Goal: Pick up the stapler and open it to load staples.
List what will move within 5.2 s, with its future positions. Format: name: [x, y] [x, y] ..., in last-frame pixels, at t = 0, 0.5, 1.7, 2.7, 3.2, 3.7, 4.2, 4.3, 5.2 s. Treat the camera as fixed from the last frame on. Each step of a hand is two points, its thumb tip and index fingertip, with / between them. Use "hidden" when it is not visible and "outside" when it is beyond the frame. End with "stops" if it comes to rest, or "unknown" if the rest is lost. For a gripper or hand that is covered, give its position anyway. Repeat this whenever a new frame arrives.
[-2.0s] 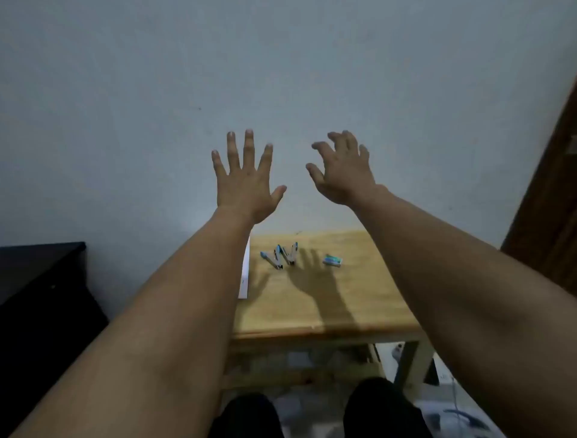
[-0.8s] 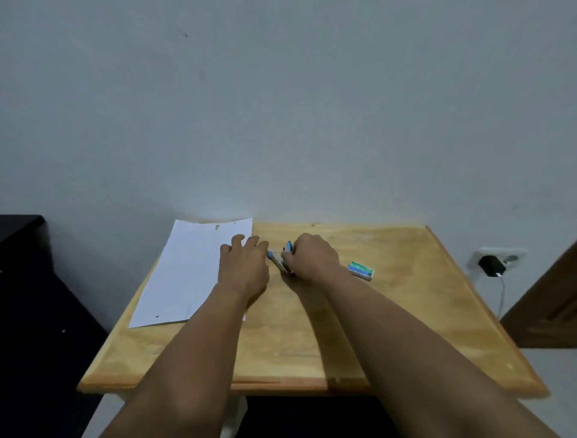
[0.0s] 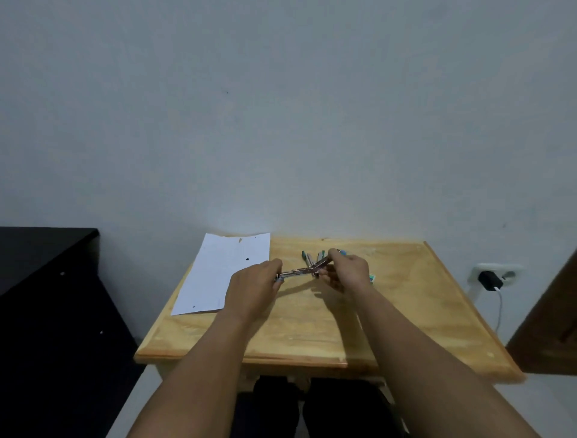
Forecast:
blue and silver stapler: [308, 269] [298, 268] [303, 285] [299, 289] [302, 289] [303, 288] stops
left hand: [280, 277]/[273, 276] [276, 267]/[267, 260] [304, 287]/[306, 267] [304, 289]/[294, 284] [306, 291]/[298, 287] [305, 291]/[299, 285] stops
right hand: [329, 258]/[328, 264] [323, 270]/[324, 264] [314, 276]/[309, 282] [308, 285]/[306, 281] [309, 290]/[310, 288] [312, 287]/[312, 284] [307, 292]/[310, 287] [309, 291]/[313, 286] [317, 279]/[309, 271]

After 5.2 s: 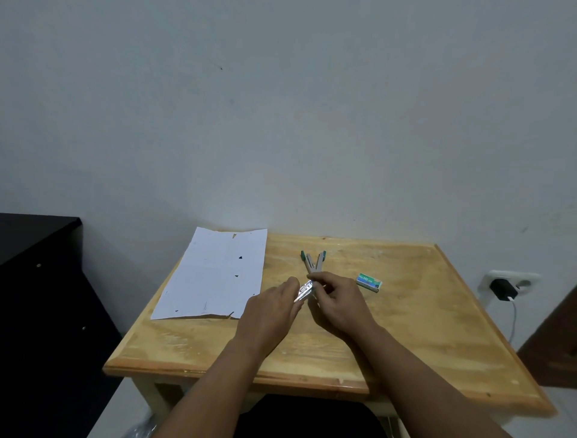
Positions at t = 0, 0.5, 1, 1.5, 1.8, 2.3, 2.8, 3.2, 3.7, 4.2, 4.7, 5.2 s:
left hand: [305, 296]/[297, 289] [301, 294]/[296, 287] [298, 301]/[301, 293] [296, 300]/[297, 299] [298, 302]/[296, 302] [298, 303]/[296, 302] [297, 304]/[297, 303] [298, 304]/[297, 303] [298, 303]/[297, 300] [299, 302]/[298, 300] [297, 302]/[296, 300] [296, 300]/[291, 301]
right hand: [315, 283]/[307, 274] [322, 270]/[319, 261] [317, 284]/[309, 266] [316, 286]/[316, 255] [316, 285]/[316, 254] [317, 288]/[313, 279] [311, 289]/[312, 285] [312, 292]/[311, 281] [326, 281]/[319, 276] [314, 289]/[315, 287] [309, 290]/[307, 286] [312, 278]/[309, 264]

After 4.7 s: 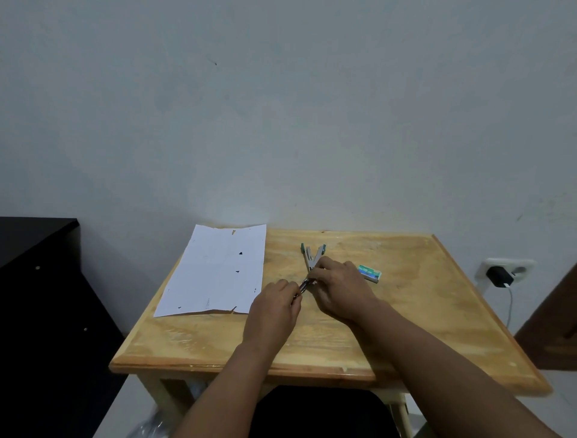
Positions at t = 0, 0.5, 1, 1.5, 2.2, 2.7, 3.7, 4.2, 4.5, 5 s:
blue and silver stapler: [302, 288] [302, 278] [293, 276] [292, 275] [282, 267] [282, 267] [289, 271] stops
left hand: [299, 295]/[298, 294] [297, 294]/[293, 294] [294, 286]/[294, 275] [288, 284]/[290, 279] [280, 279]/[282, 271] [282, 281]/[281, 266] [279, 292]/[285, 269] [284, 292]/[286, 269] [287, 289]/[288, 268] [287, 288]/[288, 268]
right hand: [310, 283]/[308, 279] [313, 272]/[309, 257] [306, 257]/[304, 252] [310, 255]/[311, 222] [297, 258]/[300, 220] [295, 262]/[288, 239] [283, 286]/[294, 288] [290, 284]/[306, 288] [293, 284]/[307, 288] [294, 280]/[307, 286]

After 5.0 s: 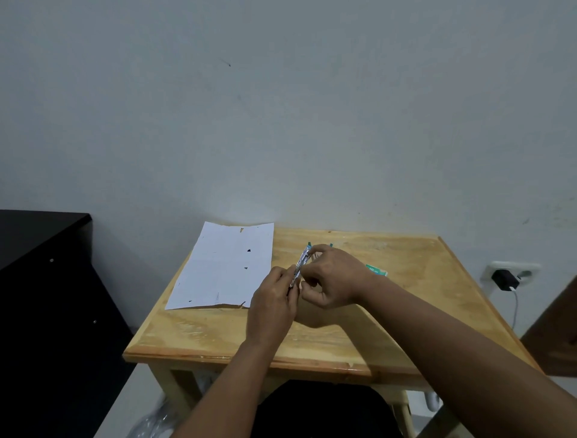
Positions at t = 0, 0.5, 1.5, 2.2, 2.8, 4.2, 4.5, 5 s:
right hand: [303, 276]/[315, 283] [300, 282]/[308, 289] [310, 273]/[323, 283] [297, 283]/[311, 288] [307, 270]/[306, 271] [315, 258]/[312, 253] stops

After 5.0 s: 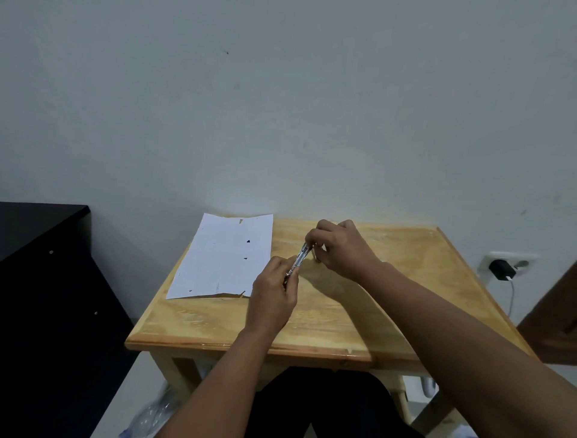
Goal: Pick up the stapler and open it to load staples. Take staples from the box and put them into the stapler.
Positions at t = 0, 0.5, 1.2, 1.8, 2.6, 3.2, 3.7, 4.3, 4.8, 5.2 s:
blue and silver stapler: [298, 262] [298, 265] [297, 270] [299, 264] [298, 261] [303, 264] [311, 271] [312, 277] [309, 279] [290, 288]
green and blue staple box: [376, 262] [376, 262] [376, 262] [376, 262] [376, 262] [376, 262] hidden hidden [377, 263] [388, 255]
tiny clump of staples: hidden hidden hidden hidden hidden hidden [337, 275] [345, 283] [351, 289] [351, 289]
left hand: [295, 270]/[298, 256] [297, 271]/[301, 259] [301, 272]/[303, 263] [301, 276]/[300, 260] [297, 276]/[293, 273] [299, 278]/[297, 268] [305, 280]/[304, 272] [307, 283]/[305, 273] [308, 283]/[306, 260] [359, 272]/[367, 259]
right hand: [315, 248]/[309, 244] [317, 252]/[310, 251] [315, 263]/[306, 259] [306, 263]/[305, 258] [297, 264]/[298, 264] [320, 270]/[322, 274] [340, 275]/[339, 275] [351, 289]/[350, 286] [373, 270]/[379, 256] [386, 260]/[391, 247]

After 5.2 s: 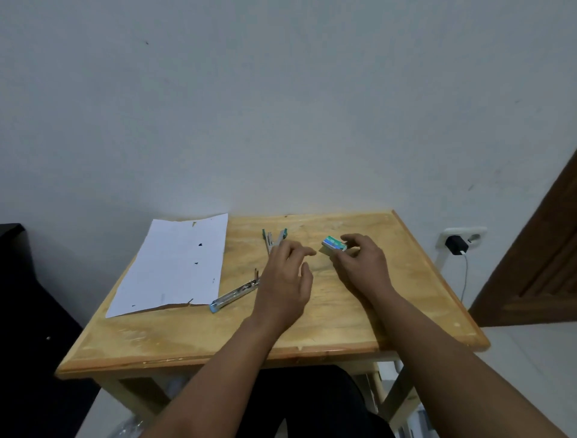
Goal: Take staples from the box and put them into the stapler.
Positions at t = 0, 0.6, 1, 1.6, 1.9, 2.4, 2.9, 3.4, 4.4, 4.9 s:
green and blue staple box: [334, 245] [328, 246] [326, 247] [320, 247] [316, 246] [314, 247] [315, 249] [314, 248] [315, 246] [310, 244]
left hand: [306, 266]/[313, 252] [312, 247]/[310, 246] [318, 245]/[312, 245] [309, 244]/[308, 243] [316, 245]/[308, 243] [313, 247]/[310, 245] [314, 247]/[312, 246] [314, 247]/[311, 246] [312, 242]/[306, 240] [308, 239]/[298, 236]
right hand: [338, 250]/[343, 236] [333, 254]/[337, 241] [330, 253]/[335, 243] [333, 255]/[333, 243] [333, 254]/[331, 248] [333, 252]/[330, 248] [333, 253]/[331, 250] [330, 254]/[329, 251] [349, 242]/[349, 239] [372, 240]/[368, 230]

